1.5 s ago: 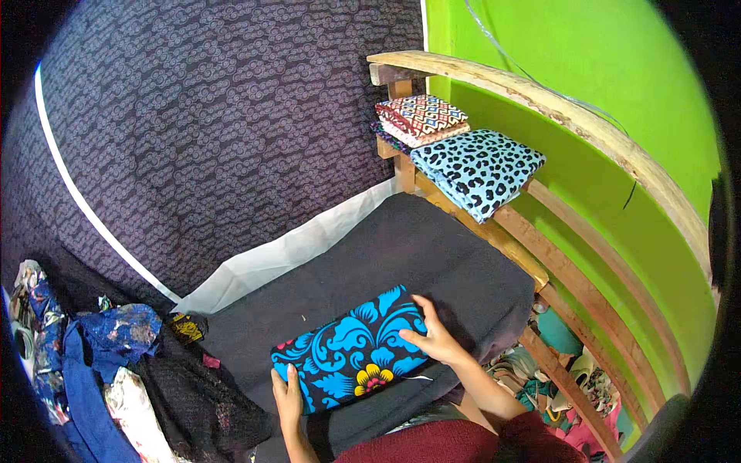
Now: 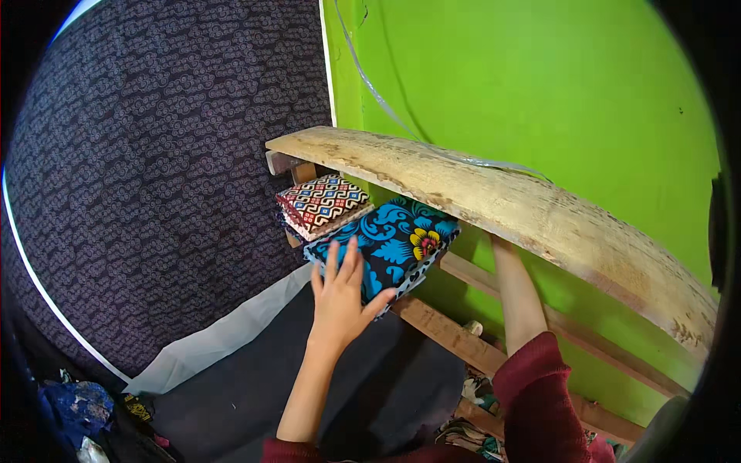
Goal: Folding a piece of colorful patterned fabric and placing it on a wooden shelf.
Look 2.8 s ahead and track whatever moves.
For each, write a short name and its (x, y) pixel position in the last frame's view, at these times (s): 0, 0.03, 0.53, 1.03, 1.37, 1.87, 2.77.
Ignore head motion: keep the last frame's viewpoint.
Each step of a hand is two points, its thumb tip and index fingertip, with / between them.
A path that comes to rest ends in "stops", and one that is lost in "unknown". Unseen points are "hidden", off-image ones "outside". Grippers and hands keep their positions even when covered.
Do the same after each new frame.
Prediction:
folded blue and black floral fabric: (386, 244) (384, 245) (380, 242) (380, 244) (380, 245) (359, 250) (382, 247)
left hand: (380, 287)/(362, 256) (382, 290)/(366, 257) (380, 286)/(368, 257) (382, 287)/(370, 259) (379, 288)/(367, 260) (367, 296)/(351, 264) (285, 302)/(251, 275)
right hand: (474, 189)/(469, 186) (476, 189)/(471, 186) (471, 193)/(464, 188) (473, 195)/(464, 188) (452, 184)/(442, 178) (357, 217)/(354, 202) (289, 288)/(268, 259)

